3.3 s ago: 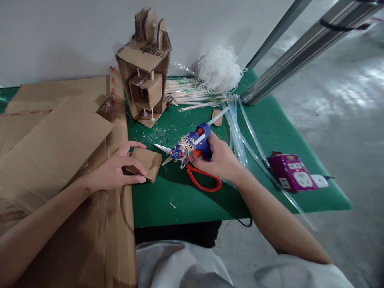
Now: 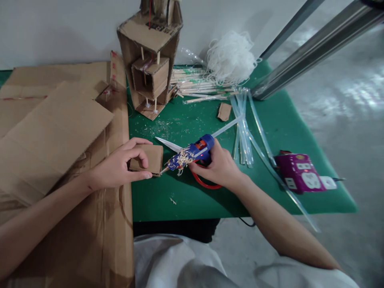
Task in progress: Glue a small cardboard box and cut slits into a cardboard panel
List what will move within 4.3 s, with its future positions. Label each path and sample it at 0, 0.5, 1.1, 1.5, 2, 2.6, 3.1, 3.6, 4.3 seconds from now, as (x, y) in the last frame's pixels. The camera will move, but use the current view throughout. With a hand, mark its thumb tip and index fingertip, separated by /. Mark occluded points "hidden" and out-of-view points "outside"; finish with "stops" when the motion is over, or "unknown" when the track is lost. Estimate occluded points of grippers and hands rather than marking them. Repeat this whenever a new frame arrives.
blue hot glue gun: (194, 153) (191, 151) (192, 150) (192, 149) (192, 148) (193, 147) (193, 146) stops
right hand: (188, 162)/(201, 152) (190, 160)/(195, 154) (191, 160)/(196, 155) (192, 159)/(196, 154) (193, 158)/(198, 153) (194, 157)/(197, 151) stops

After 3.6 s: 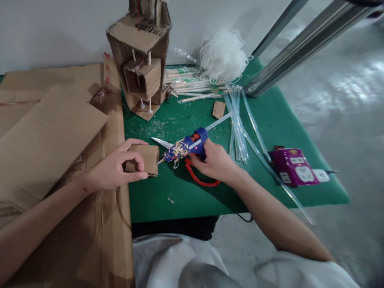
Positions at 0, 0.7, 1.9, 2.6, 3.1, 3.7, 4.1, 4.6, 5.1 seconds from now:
blue hot glue gun: (189, 145) (190, 143) (191, 142) (191, 141) stops
right hand: (190, 155)/(193, 149) (191, 154)/(195, 149) (192, 152)/(195, 147) (192, 151)/(194, 145) (193, 149)/(194, 143) (193, 149)/(191, 137) stops

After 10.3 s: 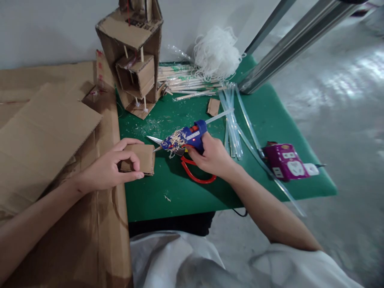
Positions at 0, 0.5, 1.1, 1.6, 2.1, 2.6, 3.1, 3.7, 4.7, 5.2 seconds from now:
blue hot glue gun: (188, 136) (188, 136) (188, 133) (189, 130) (189, 132) (189, 132) (188, 132) (198, 123) (191, 128) (191, 129)
right hand: (189, 148)/(188, 138) (186, 149)/(188, 139) (179, 148)/(188, 133) (182, 144)/(190, 130) (184, 146)/(190, 132) (185, 147)/(190, 134) (185, 145)/(192, 133) (189, 136)/(199, 129) (185, 142)/(195, 135) (186, 142)/(195, 134)

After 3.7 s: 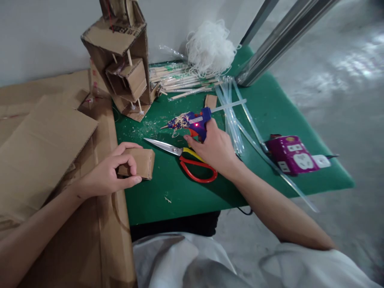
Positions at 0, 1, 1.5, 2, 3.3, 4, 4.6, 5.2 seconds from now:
blue hot glue gun: (194, 122) (187, 128) (187, 129) (181, 146) (178, 149) (178, 148) (178, 148) (181, 142)
left hand: (141, 178)/(131, 176) (139, 175)/(131, 177) (139, 175)/(130, 172) (138, 176)/(130, 173) (140, 175)/(138, 173) (140, 175)/(141, 176) (139, 176)/(140, 171) (140, 175)/(141, 167)
right hand: (186, 137)/(196, 128) (182, 143)/(192, 135) (183, 143)/(191, 133) (181, 159)/(190, 150) (178, 160)/(188, 152) (178, 160)/(187, 152) (178, 160)/(187, 152) (180, 155)/(187, 146)

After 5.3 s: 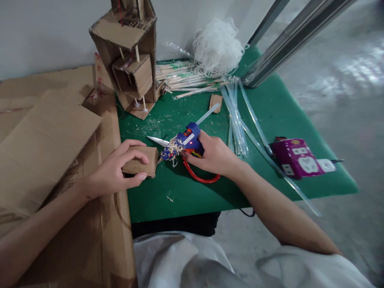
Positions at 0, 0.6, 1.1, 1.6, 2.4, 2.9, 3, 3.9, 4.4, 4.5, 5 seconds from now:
blue hot glue gun: (185, 141) (185, 140) (185, 140) (185, 140) (185, 140) (189, 133) (190, 130) (194, 127) (233, 93) (258, 83) (282, 97)
left hand: (143, 173)/(144, 164) (144, 173)/(148, 158) stops
right hand: (183, 154)/(191, 145) (183, 154)/(190, 145) (184, 154)/(190, 145) (184, 154)/(190, 145) (184, 153)/(190, 144) (186, 146)/(193, 135) (187, 142)/(194, 130) (188, 141)/(196, 128) (222, 115)/(234, 108) (248, 103)/(257, 99) (277, 105)/(286, 104)

